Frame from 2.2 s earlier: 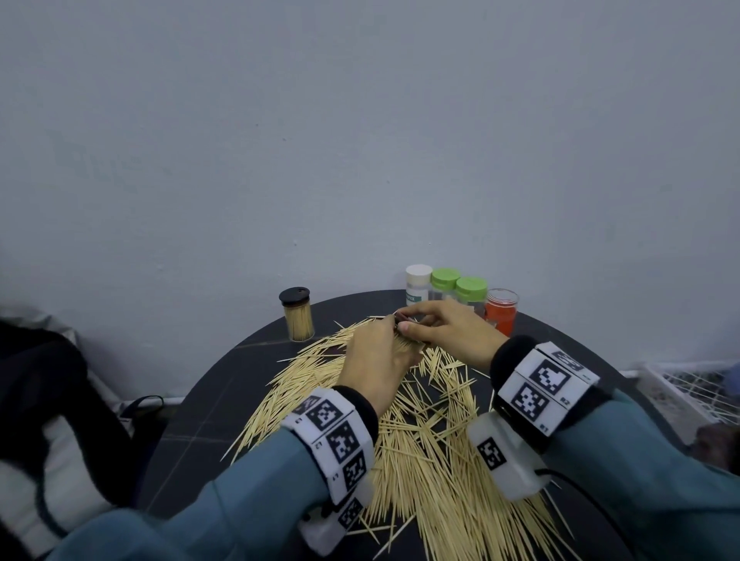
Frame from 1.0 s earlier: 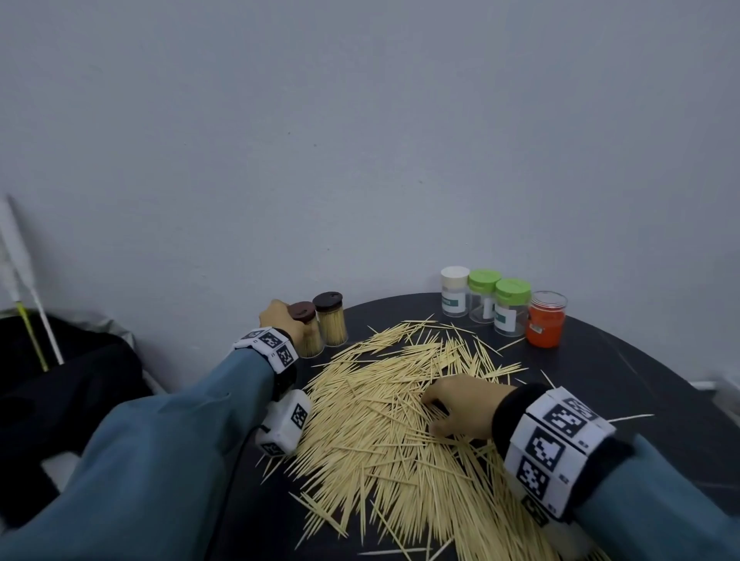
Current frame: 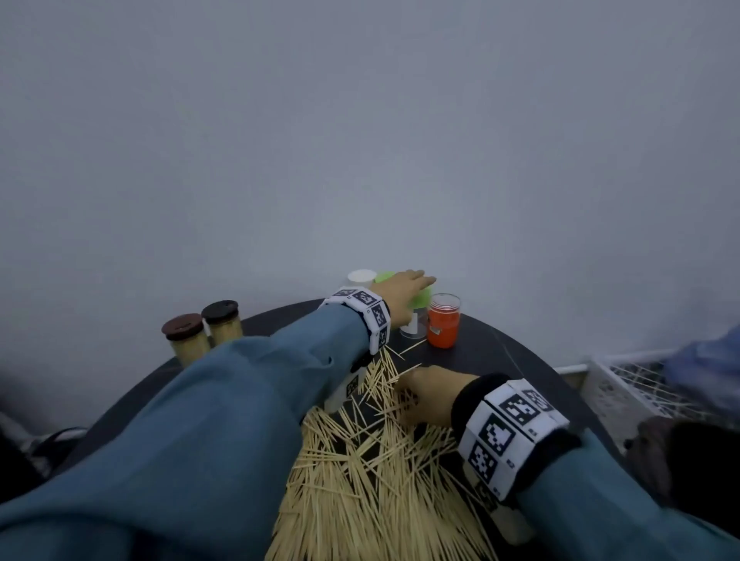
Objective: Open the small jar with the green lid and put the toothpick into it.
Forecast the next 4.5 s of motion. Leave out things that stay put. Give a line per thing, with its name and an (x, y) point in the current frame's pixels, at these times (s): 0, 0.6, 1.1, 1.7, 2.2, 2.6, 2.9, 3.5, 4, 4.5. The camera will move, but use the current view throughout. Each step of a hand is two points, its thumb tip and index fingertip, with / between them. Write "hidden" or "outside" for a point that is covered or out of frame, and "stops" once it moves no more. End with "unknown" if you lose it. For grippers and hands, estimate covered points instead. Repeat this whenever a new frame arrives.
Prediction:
clear jar with teal label: (414, 325) (411, 334) (373, 296) (292, 361) (269, 358) (259, 361) (273, 367) (288, 372) (290, 383) (296, 395)
green lid: (422, 297) (418, 308) (383, 265) (322, 347) (307, 335) (299, 340) (317, 342) (465, 372) (464, 388) (463, 383)
left hand: (405, 311)/(432, 274) (409, 320)/(420, 285) (394, 290)/(384, 240) (345, 377)/(321, 301) (331, 368)/(316, 334) (327, 375)/(314, 336) (335, 380)/(326, 343) (340, 379)/(332, 331) (337, 385)/(333, 337) (344, 397)/(341, 349)
right hand: (399, 413)/(399, 390) (416, 413)/(414, 389) (392, 403)/(388, 384) (308, 341)/(320, 324) (296, 341)/(305, 322) (294, 355)/(300, 325) (322, 353)/(316, 325) (474, 382)/(454, 353) (500, 412)/(488, 394) (495, 440)/(490, 413)

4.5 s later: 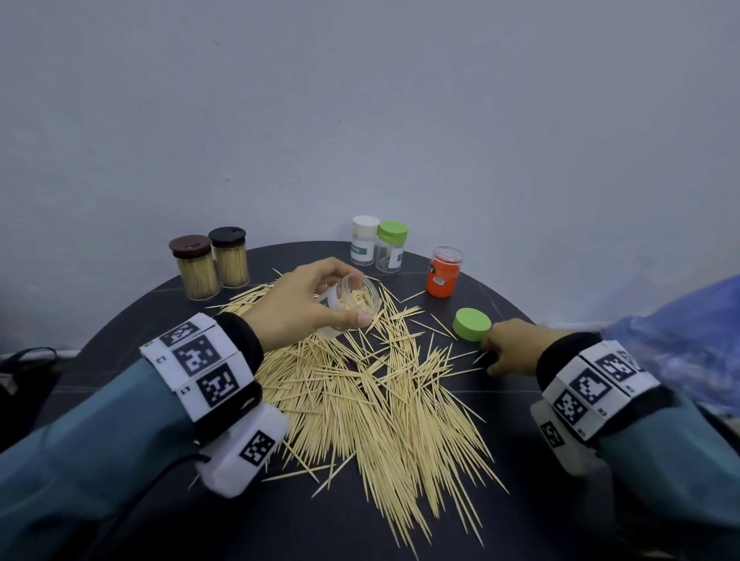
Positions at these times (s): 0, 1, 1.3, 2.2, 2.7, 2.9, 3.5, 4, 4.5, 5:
clear jar with teal label: (347, 303) (330, 292) (319, 294) (318, 293) (317, 291) (317, 300) (334, 313) (332, 300) (319, 290) (279, 262)
bunch of toothpicks: hidden hidden hidden (377, 336) (375, 314) (387, 255) (364, 258) (335, 284) (324, 276) hidden
left hand: (373, 317)/(367, 278) (353, 304)/(347, 266) (343, 306)/(335, 269) (344, 303)/(334, 268) (343, 299)/(333, 268) (345, 302)/(333, 271) (357, 299)/(351, 281) (354, 285)/(350, 268) (341, 275)/(326, 259) (305, 245)/(283, 230)
right hand: (484, 370)/(479, 350) (344, 355)/(379, 344) (339, 367)/(354, 349) (357, 330)/(355, 334) (355, 294)/(353, 298) (381, 240)/(373, 238) (365, 230)/(353, 231) (353, 235)/(336, 248) (346, 257)/(335, 252) (273, 332)/(274, 291)

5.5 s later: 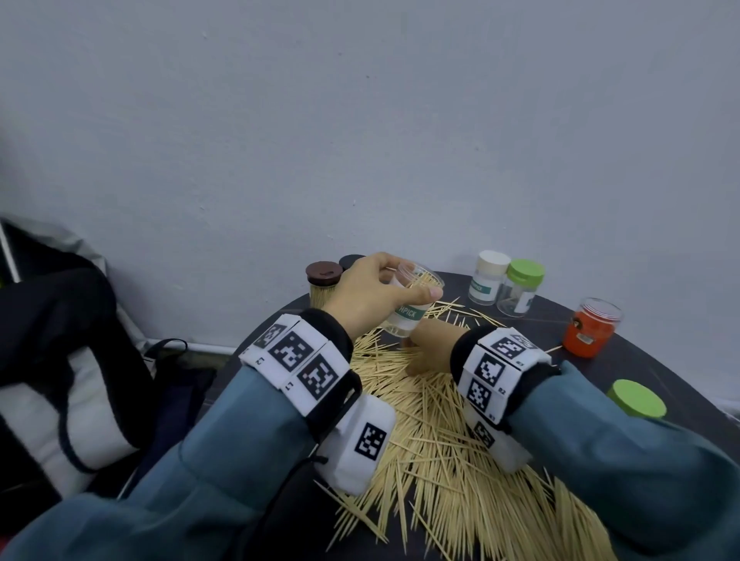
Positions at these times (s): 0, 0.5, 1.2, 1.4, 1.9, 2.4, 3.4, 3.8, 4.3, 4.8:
clear jar with teal label: (410, 301) (410, 301) (415, 313) (414, 313) (419, 321) (436, 342) (458, 346) (458, 345) (449, 344) (440, 332)
bunch of toothpicks: hidden hidden (465, 345) (475, 346) (509, 298) (485, 292) (475, 318) (470, 324) hidden hidden
left hand: (441, 289)/(411, 265) (437, 289)/(410, 263) (449, 302)/(421, 276) (452, 305)/(422, 277) (450, 311)/(427, 286) (479, 348)/(454, 313) (500, 334)/(473, 304) (486, 334)/(477, 308) (485, 332)/(467, 307) (476, 331)/(456, 298)
right hand: (403, 367)/(401, 342) (427, 352)/(419, 342) (471, 352)/(468, 370) (482, 350)/(484, 364) (494, 301)/(483, 303) (481, 314)/(476, 324) (486, 284)/(462, 290) (486, 287)/(470, 302) (481, 287)/(489, 275) (466, 305)/(465, 303)

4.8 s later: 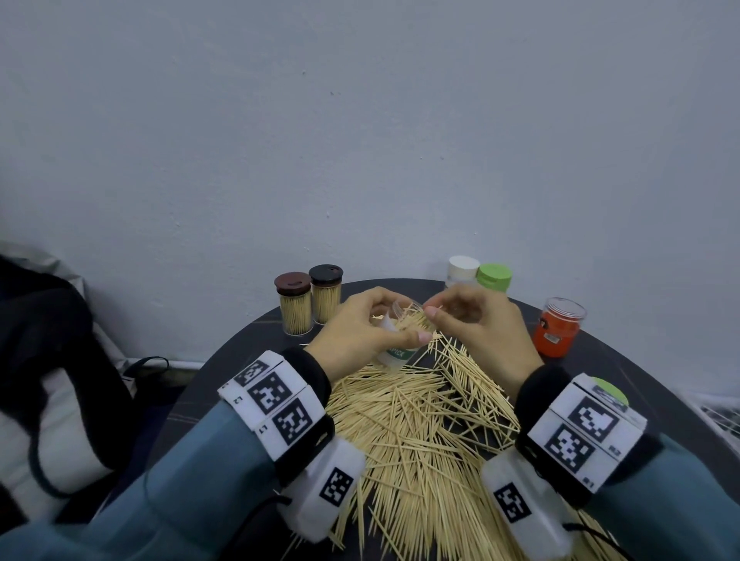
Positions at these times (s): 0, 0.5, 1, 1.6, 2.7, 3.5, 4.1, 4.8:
clear jar with teal label: (400, 335) (394, 328) (379, 306) (377, 302) (383, 315) (423, 359) stops
bunch of toothpicks: hidden hidden hidden hidden (468, 319) (460, 293) (443, 322) (446, 322)
left hand: (432, 333)/(416, 301) (426, 323)/(411, 294) (405, 296)/(388, 271) (404, 290)/(385, 266) (414, 307)/(398, 282) (457, 360)/(446, 323) (451, 344)/(440, 317) (454, 338)/(447, 309)
right hand: (424, 308)/(422, 306) (439, 293)/(432, 296) (386, 389)/(374, 352) (391, 382)/(387, 370) (454, 321)/(448, 331) (455, 275)/(438, 276) (446, 279)/(419, 297) (458, 283)/(431, 288)

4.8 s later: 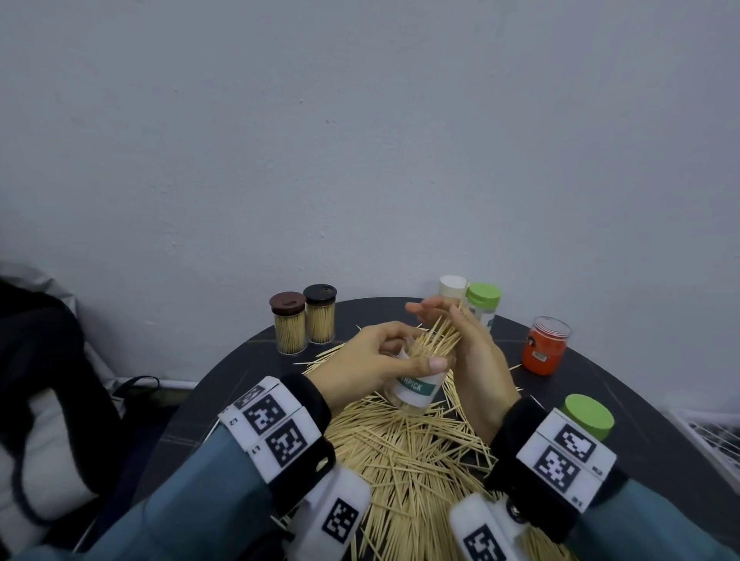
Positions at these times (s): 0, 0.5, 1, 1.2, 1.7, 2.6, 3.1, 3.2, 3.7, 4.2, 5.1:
clear jar with teal label: (417, 377) (415, 376) (391, 350) (389, 333) (399, 350) (396, 346) (394, 343) (396, 344) (405, 351) (418, 369) (410, 365)
bunch of toothpicks: (436, 342) (434, 344) (403, 331) (402, 331) (412, 349) hidden hidden hidden hidden hidden hidden
left hand: (444, 358)/(437, 330) (443, 358)/(436, 330) (424, 348)/(405, 314) (419, 359)/(404, 306) (428, 377)/(419, 322) (427, 371)/(419, 322) (427, 366)/(415, 318) (427, 368)/(415, 320) (437, 364)/(422, 318) (456, 384)/(442, 337) (447, 381)/(431, 335)
right hand: (447, 305)/(421, 309) (461, 296)/(416, 298) (420, 322)/(411, 306) (412, 334)/(416, 324) (415, 338)/(413, 332) (406, 335)/(402, 337) (413, 334)/(408, 338) (413, 341)/(414, 343) (457, 374)/(454, 375) outside/(608, 498) (467, 455)/(480, 425)

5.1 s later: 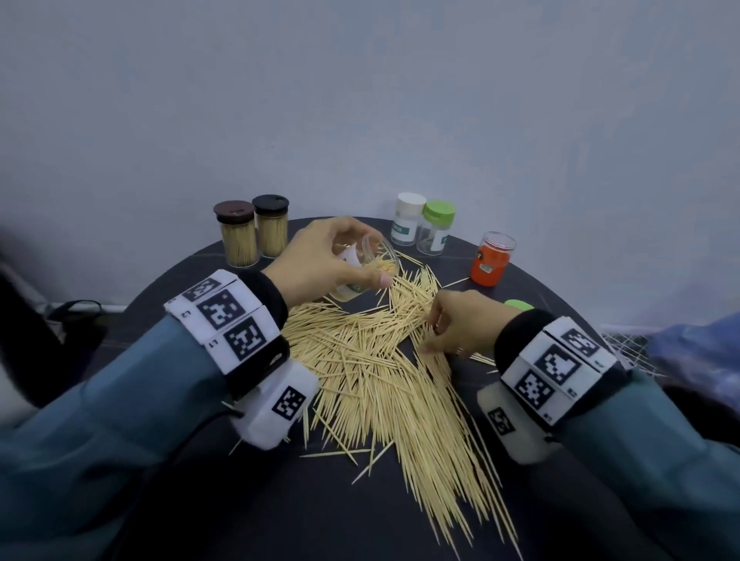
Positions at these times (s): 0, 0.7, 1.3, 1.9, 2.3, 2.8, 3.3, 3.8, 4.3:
left hand: (397, 278)/(385, 239) (404, 291)/(394, 247) (386, 273)/(374, 235) (402, 292)/(389, 250) (403, 295)/(391, 253) (400, 292)/(387, 248) (395, 287)/(382, 244) (389, 277)/(377, 236) (390, 278)/(375, 234)
right hand: (414, 348)/(427, 325) (419, 449)/(459, 418) (394, 334)/(421, 319) (463, 541)/(515, 504) (442, 483)/(464, 487) (407, 497)/(456, 485) (393, 390)/(409, 380) (382, 349)/(409, 334) (388, 339)/(402, 321)

